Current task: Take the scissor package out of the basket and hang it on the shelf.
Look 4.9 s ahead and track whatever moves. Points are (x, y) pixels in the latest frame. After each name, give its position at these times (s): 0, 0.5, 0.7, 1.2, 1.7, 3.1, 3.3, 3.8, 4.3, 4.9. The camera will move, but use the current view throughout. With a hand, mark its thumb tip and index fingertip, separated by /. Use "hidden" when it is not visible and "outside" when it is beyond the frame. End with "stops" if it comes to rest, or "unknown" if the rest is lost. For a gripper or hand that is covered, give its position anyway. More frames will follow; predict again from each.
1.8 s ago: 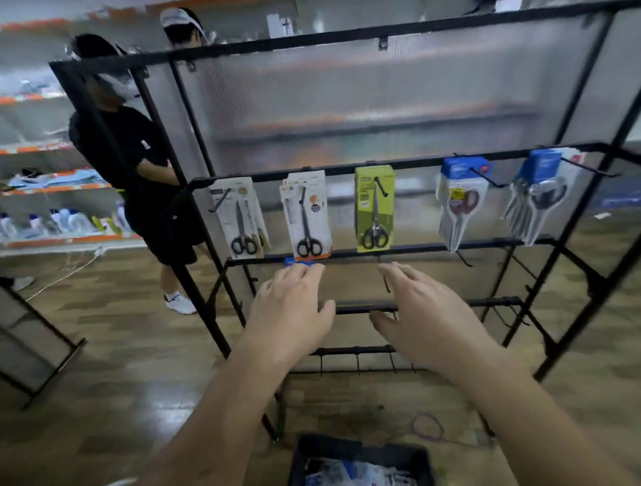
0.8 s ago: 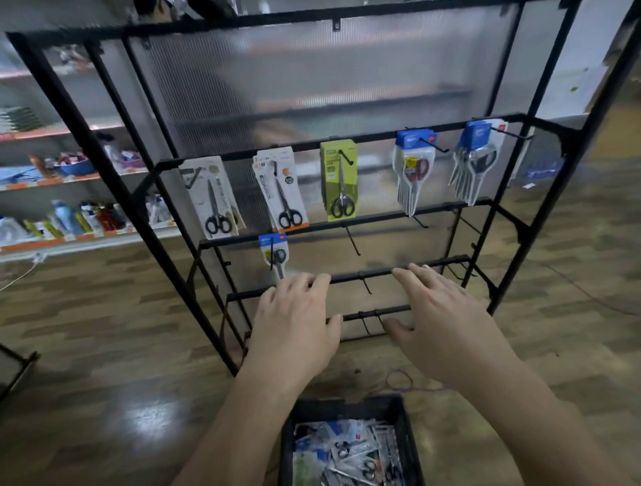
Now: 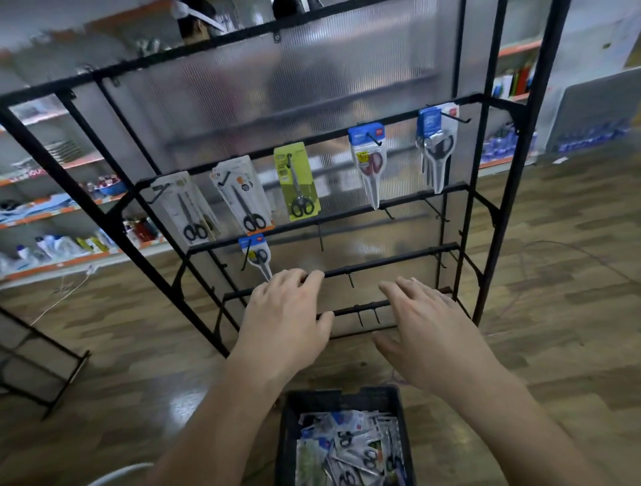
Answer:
white and orange scissors pack: hidden hidden (338, 465) (338, 465) (338, 465) (340, 463) (343, 466) (331, 436) (285, 360) (217, 272)
white and orange scissors pack: hidden hidden (353, 447) (353, 447) (353, 447) (362, 467) (368, 468) (360, 445) (331, 375) (303, 255)
left hand: (333, 301)/(323, 264) (304, 293)/(299, 262) (274, 306)/(272, 283) (287, 364)/(282, 353) (327, 456)/(322, 451) (348, 463)/(330, 470) (348, 471)/(339, 472) (326, 434)/(326, 428) (288, 359)/(294, 365) (197, 243)/(212, 252)
right hand: (370, 323)/(378, 271) (330, 311)/(340, 272) (293, 316)/(305, 283) (303, 364)/(312, 343) (357, 456)/(361, 444) (358, 480)/(376, 458) (364, 483)/(379, 466) (355, 458)/(356, 448) (324, 401)/(327, 384) (296, 284)/(291, 270)

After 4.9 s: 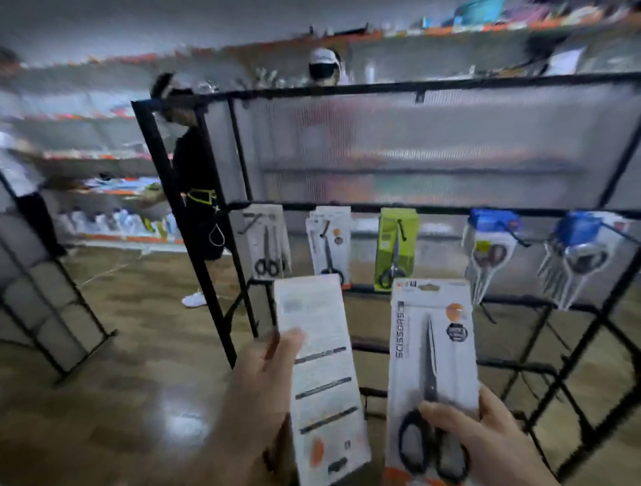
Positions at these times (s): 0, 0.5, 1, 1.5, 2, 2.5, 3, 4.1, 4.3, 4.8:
white and orange scissors pack: (320, 376) (233, 369) (310, 362) (322, 312) (292, 280) (307, 284) (324, 247) (318, 278) (323, 263) (330, 248)
white and orange scissors pack: (432, 383) (352, 419) (410, 397) (415, 348) (338, 301) (388, 287) (410, 303) (369, 309) (368, 316) (336, 310)
left hand: (305, 326)/(317, 341) (210, 280)/(267, 283) (306, 310)/(307, 303) (316, 285)/(311, 268) (298, 250)/(300, 248) (268, 246)/(266, 241) (297, 284)/(303, 266) (313, 303)/(314, 291) (317, 287)/(314, 286) (319, 278)/(309, 281)
right hand: (422, 432)/(423, 410) (354, 445)/(360, 406) (404, 416)/(414, 379) (409, 358)/(399, 343) (352, 324)/(345, 315) (397, 302)/(396, 311) (410, 311)/(404, 304) (366, 320)/(359, 311) (363, 326)/(358, 320) (336, 294)/(331, 306)

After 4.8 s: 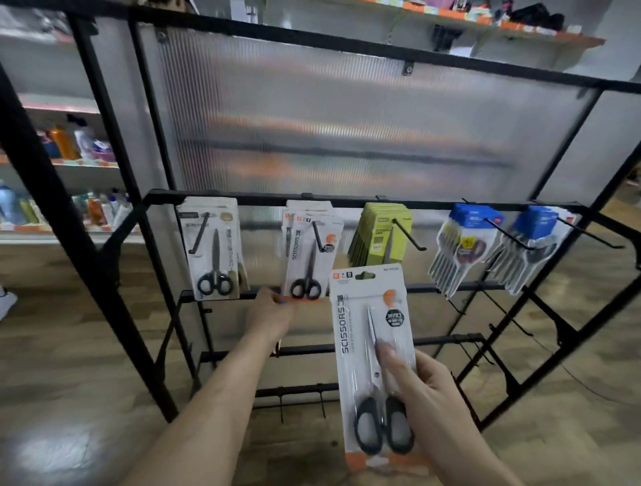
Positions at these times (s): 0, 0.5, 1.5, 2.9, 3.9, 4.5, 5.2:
white and orange scissors pack: (311, 259) (287, 246) hidden hidden hidden hidden hidden
white and orange scissors pack: (377, 366) (327, 321) (308, 273) (308, 273) (308, 273) hidden hidden
left hand: (300, 299)/(287, 303) (260, 317)/(262, 309) (245, 332)/(249, 309) outside/(422, 418) outside outside outside
right hand: (380, 346)/(365, 360) (325, 304)/(320, 320) (305, 315)/(330, 270) outside/(509, 419) outside outside outside

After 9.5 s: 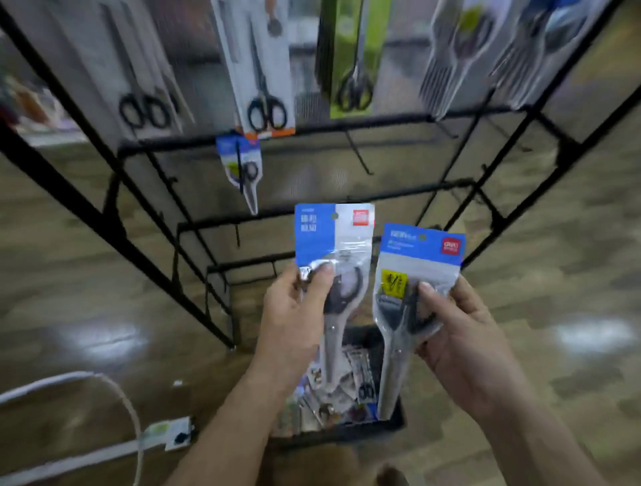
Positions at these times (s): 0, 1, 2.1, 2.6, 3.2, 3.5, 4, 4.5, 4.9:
blue and white Deli scissors pack: (335, 281) (287, 247) (178, 263) (193, 254) (201, 246) (222, 235) (414, 139) (619, 60) (611, 61)
blue scissors pack with yellow sticker: (409, 306) (414, 261) (260, 232) (264, 223) (257, 193) (246, 171) stops
left hand: (327, 269)/(339, 261) (261, 200)/(276, 185) (119, 240)/(125, 225) (138, 229)/(145, 217) (149, 218)/(155, 205) (180, 204)/(183, 191) (418, 88)/(441, 60) outside outside
right hand: (419, 291)/(406, 267) (449, 221)/(431, 216) (240, 202)/(240, 208) (248, 191)/(247, 197) (243, 168)/(243, 185) (235, 158)/(246, 165) (497, 118)/(492, 91) outside outside

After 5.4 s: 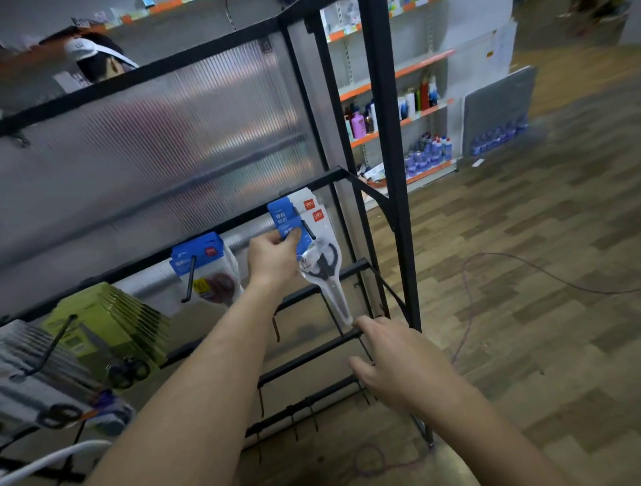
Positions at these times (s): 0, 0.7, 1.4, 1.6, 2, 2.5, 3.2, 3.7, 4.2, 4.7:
blue and white Deli scissors pack: (319, 257) (310, 242) (310, 242) (310, 242) (310, 242) hidden hidden hidden hidden hidden
left hand: (299, 227)/(304, 233) (191, 397)/(193, 361) outside outside outside outside outside outside outside outside
right hand: (349, 349)/(353, 330) (228, 420)/(236, 365) outside outside outside outside outside outside outside outside

